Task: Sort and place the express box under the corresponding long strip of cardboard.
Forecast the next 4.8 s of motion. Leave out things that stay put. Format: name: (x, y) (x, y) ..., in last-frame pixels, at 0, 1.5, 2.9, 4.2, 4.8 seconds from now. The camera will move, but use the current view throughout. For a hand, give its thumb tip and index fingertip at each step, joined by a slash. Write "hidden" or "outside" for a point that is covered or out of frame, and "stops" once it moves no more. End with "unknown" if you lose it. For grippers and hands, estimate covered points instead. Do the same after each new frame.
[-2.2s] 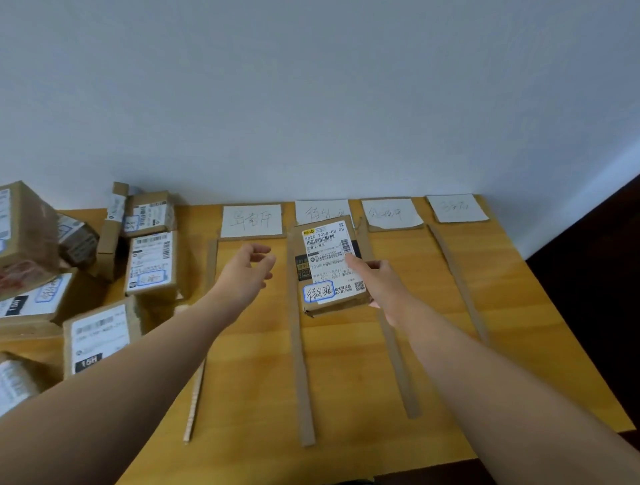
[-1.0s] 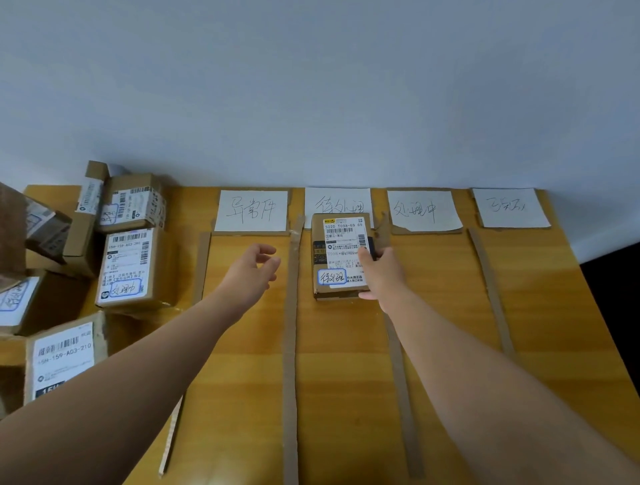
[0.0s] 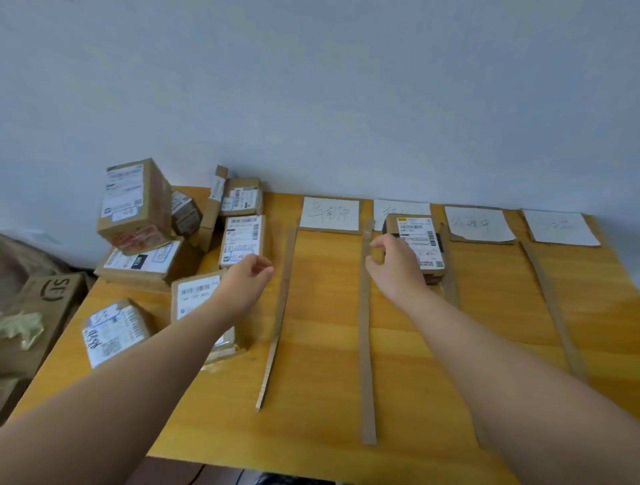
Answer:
small oblong box with white label: (244, 241) (246, 240) (280, 227) (482, 283) (508, 280)
left hand: (271, 266)/(271, 264) (181, 252)/(189, 247) (257, 235)/(250, 219) (442, 272)/(434, 262) (488, 266)/(482, 257)
right hand: (370, 255)/(371, 242) (218, 257)/(266, 249) (280, 249)/(298, 230) (515, 277)/(510, 286) (535, 268)/(531, 279)

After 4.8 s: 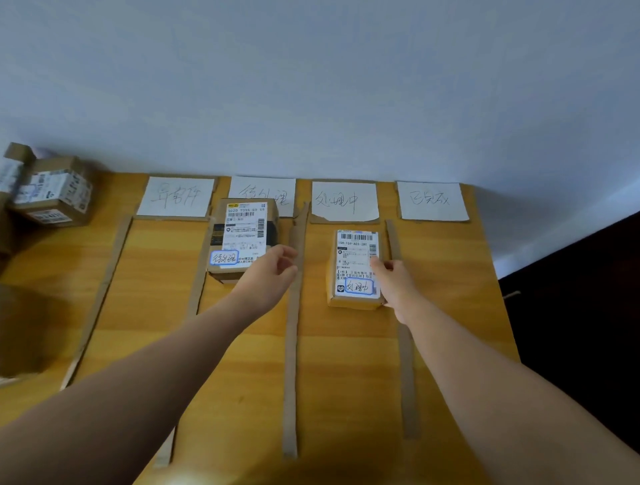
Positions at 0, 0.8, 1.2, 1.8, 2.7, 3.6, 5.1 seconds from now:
small oblong box with white label: (357, 267) (348, 244) stops
cardboard box with 15H label: (18, 330) (18, 330) (18, 330) (18, 330) (18, 326) (35, 261) (395, 294)
left hand: (295, 264)/(298, 251) (297, 244)/(298, 234) (246, 255)/(251, 244) (6, 278)/(27, 264) outside outside (285, 312)/(290, 298)
right hand: (371, 256)/(375, 266) (366, 228)/(382, 231) (373, 230)/(378, 233) (155, 268)/(172, 245) outside/(9, 358) outside/(8, 305) (417, 335)/(430, 331)

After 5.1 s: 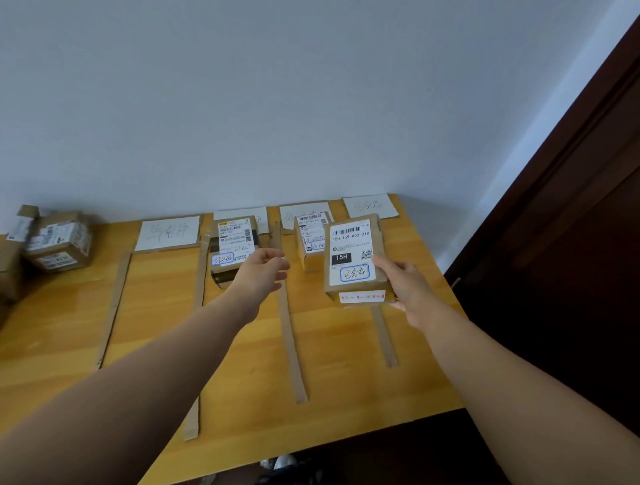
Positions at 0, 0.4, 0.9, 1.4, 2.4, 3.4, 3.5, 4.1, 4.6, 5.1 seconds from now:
cardboard box with 15H label: (356, 260) (372, 269) (394, 250) (386, 234) (390, 230) stops
flat cardboard mailer box: (16, 248) (16, 248) (16, 248) (16, 248) (16, 248) (16, 248) (16, 248) (13, 234) outside outside
left hand: (283, 258)/(284, 253) (309, 255)/(312, 254) (343, 240)/(345, 247) (342, 218)/(344, 225) (215, 262)/(218, 259) outside outside (19, 264)/outside outside outside
right hand: (370, 256)/(381, 264) (390, 262)/(396, 269) (416, 246)/(413, 245) (407, 228)/(409, 232) (302, 245)/(301, 239) (115, 267)/(117, 257) (105, 262)/(107, 252) (61, 266)/(64, 259) (38, 258)/(41, 249) (47, 204)/(69, 197)

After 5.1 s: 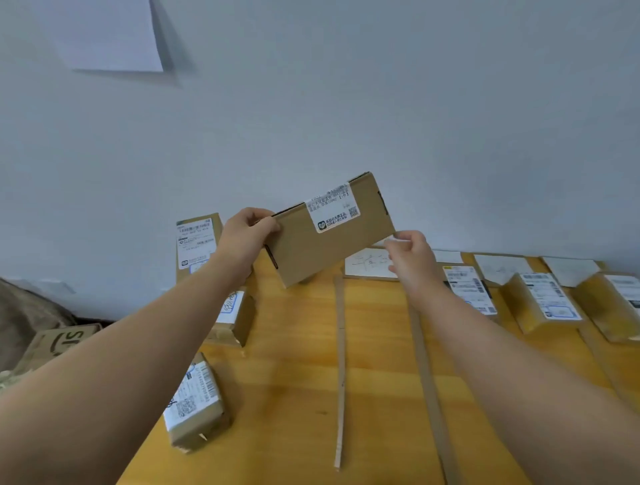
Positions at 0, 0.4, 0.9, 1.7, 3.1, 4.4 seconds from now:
flat cardboard mailer box: (328, 228) (406, 236) (474, 257) (468, 279) outside outside
left hand: (276, 222)/(276, 216) (365, 265)/(380, 241) (407, 234)/(374, 226) (416, 238)/(410, 244) (623, 344)/(617, 345) (584, 335)/(568, 337)
right hand: (387, 239)/(391, 233) (463, 222)/(459, 226) (514, 258)/(516, 234) (497, 284)/(498, 278) outside outside

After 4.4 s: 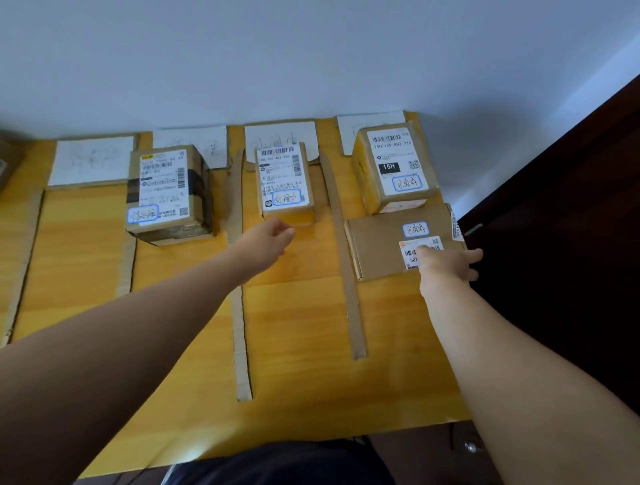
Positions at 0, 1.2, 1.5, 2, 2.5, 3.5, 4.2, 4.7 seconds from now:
flat cardboard mailer box: (404, 241) (326, 252) stops
small box with barcode labels: outside outside outside outside outside outside (24, 232) (60, 205)
left hand: (293, 227)/(292, 229) outside outside outside outside outside outside outside
right hand: (419, 252)/(476, 251) outside outside (20, 184)/(30, 172) outside/(9, 170) outside/(2, 222) (30, 222)/(79, 219) (80, 193)/(103, 196)

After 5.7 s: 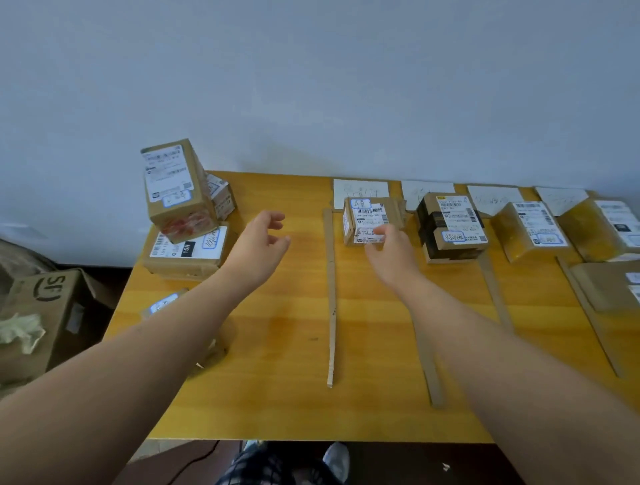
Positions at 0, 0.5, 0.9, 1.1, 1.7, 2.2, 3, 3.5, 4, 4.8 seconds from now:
tall box with red tape: (180, 190) (179, 188) (192, 192) (194, 192) (223, 203) (262, 161) (290, 173) (425, 221) (495, 256) (577, 288)
left hand: (287, 231)/(283, 210) (160, 209)/(136, 199) (178, 200)/(162, 206) (182, 205)/(165, 206) (198, 211)/(205, 207) (188, 188)/(199, 193) (251, 194)/(253, 190) (422, 255)/(404, 243) (537, 292)/(486, 246) (569, 264)/(550, 261)
right hand: (371, 241)/(374, 225) (270, 242)/(271, 238) (258, 239)/(255, 236) (258, 235)/(255, 231) (217, 202)/(224, 216) (249, 201)/(263, 191) (291, 220)/(303, 207) (470, 285)/(467, 264) (573, 284)/(550, 277) (637, 271)/(626, 276)

